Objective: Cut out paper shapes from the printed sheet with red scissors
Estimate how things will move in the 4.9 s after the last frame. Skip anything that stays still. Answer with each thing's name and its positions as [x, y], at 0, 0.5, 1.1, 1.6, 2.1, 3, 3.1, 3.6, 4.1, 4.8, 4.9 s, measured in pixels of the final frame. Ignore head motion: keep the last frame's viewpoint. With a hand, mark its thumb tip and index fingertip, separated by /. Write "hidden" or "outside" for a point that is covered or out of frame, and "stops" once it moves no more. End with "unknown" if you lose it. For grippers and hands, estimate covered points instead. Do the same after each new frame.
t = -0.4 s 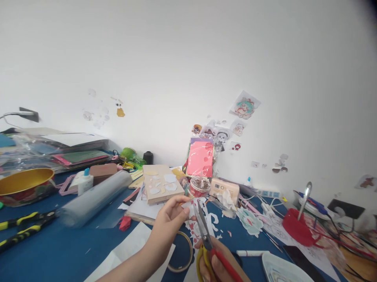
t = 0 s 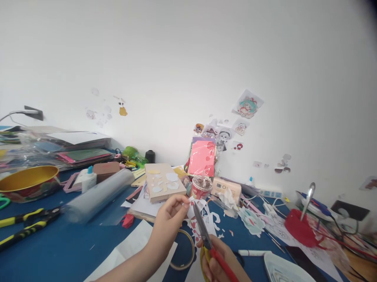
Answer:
left hand: [191, 202]/[188, 203] [192, 208]/[193, 213] [188, 206]/[188, 220] [189, 208]/[188, 222] [190, 210]/[187, 224] [193, 213]/[190, 228] [193, 213]/[191, 228] [193, 214]/[191, 228] [191, 213]/[190, 227] [191, 215]/[192, 225] [191, 215]/[192, 225]
right hand: [212, 260]/[198, 251] [203, 262]/[196, 249] [201, 260]/[196, 251] [207, 263]/[196, 251] [207, 261]/[196, 248] [203, 254]/[197, 244] [203, 255]/[197, 245] [201, 254]/[197, 244] [203, 257]/[196, 245] stops

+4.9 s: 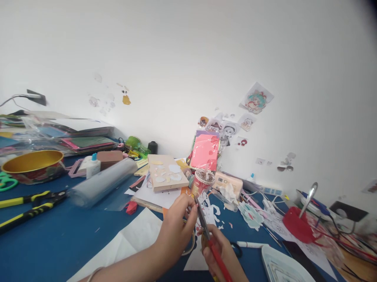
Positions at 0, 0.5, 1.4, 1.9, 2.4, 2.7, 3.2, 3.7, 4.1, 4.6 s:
right hand: [204, 247]/[198, 234] [208, 247]/[200, 233] [208, 246]/[200, 233] [207, 245]/[201, 233] [206, 245]/[199, 233] [206, 247]/[199, 233] [208, 248]/[202, 234] [209, 247]/[203, 234] [210, 247]/[203, 236] [208, 242]/[206, 233]

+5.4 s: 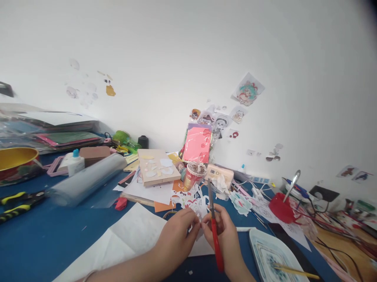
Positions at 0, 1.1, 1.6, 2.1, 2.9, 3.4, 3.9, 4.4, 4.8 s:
red-handled scissors: [214, 224] [249, 207] [250, 206] [245, 203] [210, 220] [209, 228] [221, 221] [205, 228] [211, 225]
small printed paper piece: [200, 217] [198, 213] [198, 213] [195, 207] [198, 210] [199, 222] [191, 193] [190, 194] [192, 197]
left hand: [198, 222]/[199, 233] [194, 219]/[200, 218] [192, 218]/[198, 216] [191, 211]/[195, 209] [195, 214]/[197, 221] unknown
right hand: [202, 223]/[209, 208] [243, 199]/[244, 200] [245, 199]/[246, 198] [231, 197]/[237, 190] [204, 225]/[203, 208] [205, 233]/[201, 214] [221, 231]/[209, 210] [200, 233]/[193, 221] [204, 227]/[200, 215]

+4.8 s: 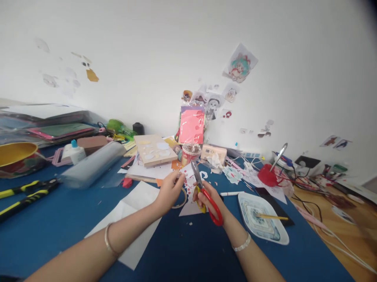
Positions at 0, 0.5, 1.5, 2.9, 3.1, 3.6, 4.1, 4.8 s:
red-handled scissors: [203, 191] [206, 189] [199, 196] stops
small printed paper piece: [187, 172] [184, 165] [180, 164] [181, 169] [183, 169] [187, 172] stops
left hand: [184, 174]/[181, 184] [180, 169]/[179, 178] [176, 167]/[175, 177] [182, 174]/[180, 184] [180, 172]/[179, 182] [185, 175]/[181, 185] stops
right hand: [197, 192]/[194, 185] [199, 191]/[199, 181] [192, 199]/[191, 189] [195, 201]/[190, 191] [194, 203]/[190, 193] [194, 201]/[190, 191] stops

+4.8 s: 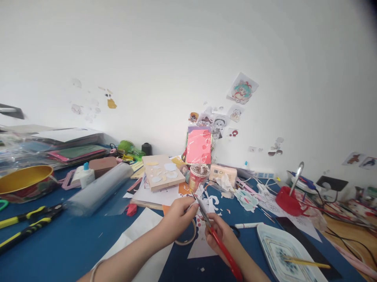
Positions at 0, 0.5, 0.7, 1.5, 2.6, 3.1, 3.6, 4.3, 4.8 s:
left hand: [199, 203]/[191, 215] [202, 207]/[197, 218] [204, 214]/[202, 218] [198, 203]/[195, 215] [198, 204]/[193, 216] stops

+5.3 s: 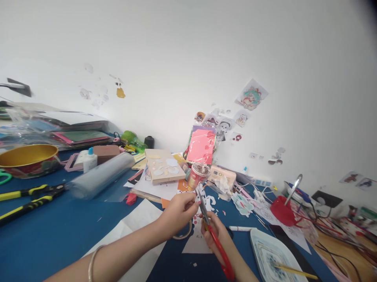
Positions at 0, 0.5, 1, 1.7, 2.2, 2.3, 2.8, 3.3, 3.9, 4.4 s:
left hand: [198, 202]/[189, 209] [198, 204]/[189, 211] [200, 202]/[193, 212] [199, 203]/[197, 211] stops

